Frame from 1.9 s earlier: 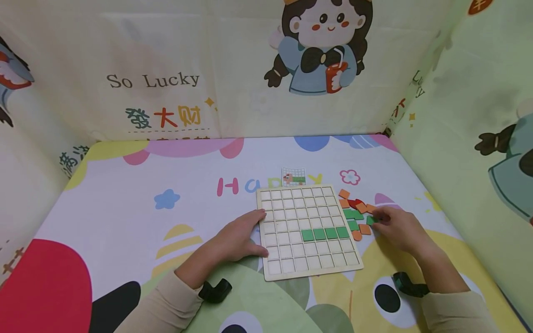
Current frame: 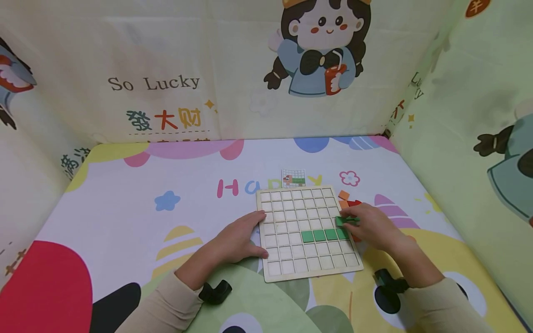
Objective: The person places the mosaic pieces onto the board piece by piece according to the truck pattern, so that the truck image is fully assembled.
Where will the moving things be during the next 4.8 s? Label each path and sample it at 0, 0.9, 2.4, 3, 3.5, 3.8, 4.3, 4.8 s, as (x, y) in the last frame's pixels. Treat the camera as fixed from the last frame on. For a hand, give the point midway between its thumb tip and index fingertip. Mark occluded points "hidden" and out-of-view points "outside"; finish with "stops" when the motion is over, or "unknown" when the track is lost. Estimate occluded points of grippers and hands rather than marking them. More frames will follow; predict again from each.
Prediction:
right hand: (342, 224) (340, 225) (339, 224) (354, 215) (357, 219) stops

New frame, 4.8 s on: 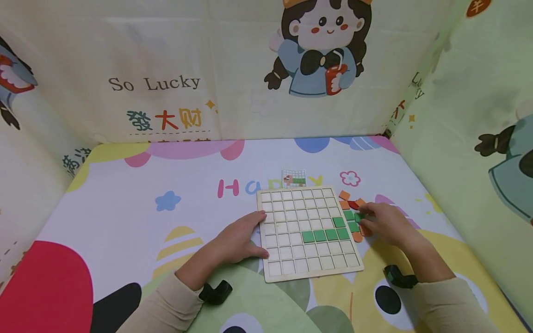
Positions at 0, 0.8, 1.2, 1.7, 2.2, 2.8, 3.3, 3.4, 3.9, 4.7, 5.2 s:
green square tile: (359, 217) (353, 215) (343, 217) (333, 222) (330, 224) stops
right hand: (360, 218) (355, 218) (345, 219) (336, 225) (332, 226) (330, 225) (329, 225) (330, 225) (341, 216) (352, 217) (352, 216)

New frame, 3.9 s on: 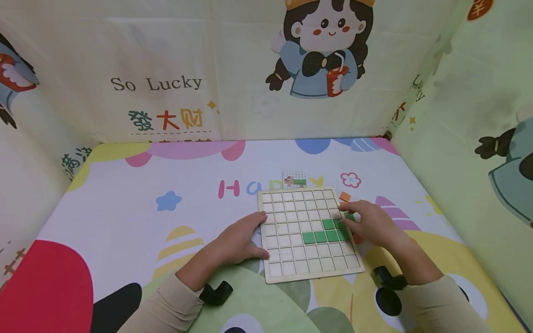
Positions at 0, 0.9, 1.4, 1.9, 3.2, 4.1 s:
green square tile: (350, 216) (350, 216) (350, 217) (350, 215) (336, 218) (320, 223)
right hand: (342, 217) (352, 218) (353, 218) (353, 218) (340, 221) (323, 225)

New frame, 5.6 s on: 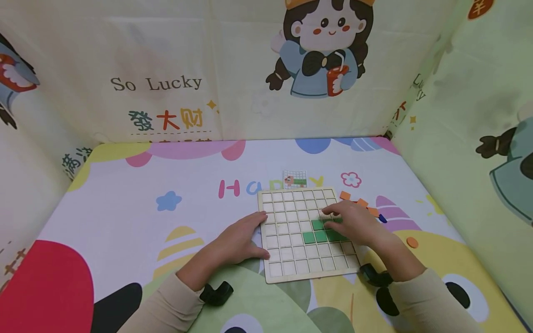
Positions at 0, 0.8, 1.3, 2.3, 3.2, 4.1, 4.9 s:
green square tile: (355, 228) (355, 228) (355, 228) (352, 223) (350, 216) (350, 216) (335, 216)
right hand: (326, 220) (353, 220) (356, 226) (356, 223) (350, 219) (353, 219) (339, 218)

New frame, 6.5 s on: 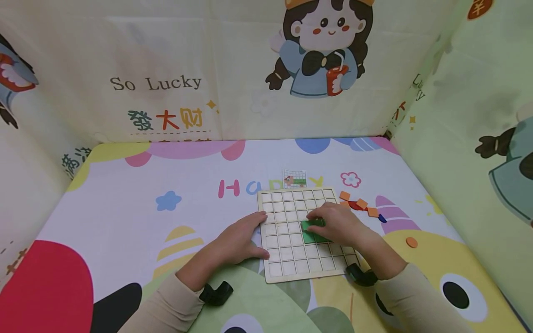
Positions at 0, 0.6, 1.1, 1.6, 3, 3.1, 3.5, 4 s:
right hand: (308, 228) (308, 227) (308, 227) (306, 229) (359, 226) (362, 228) (364, 232) (360, 228)

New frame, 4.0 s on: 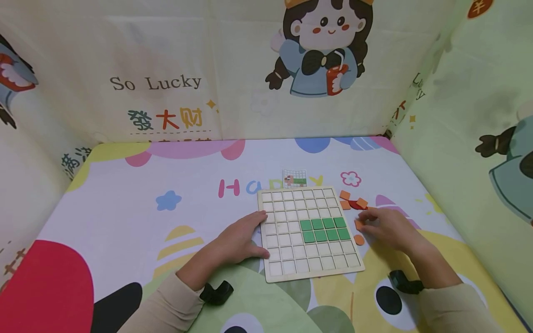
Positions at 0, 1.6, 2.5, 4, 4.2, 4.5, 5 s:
orange square tile: (360, 224) (323, 223) (298, 237) stops
right hand: (360, 227) (323, 227) (298, 240) (295, 243) (295, 243) (294, 242) (314, 224)

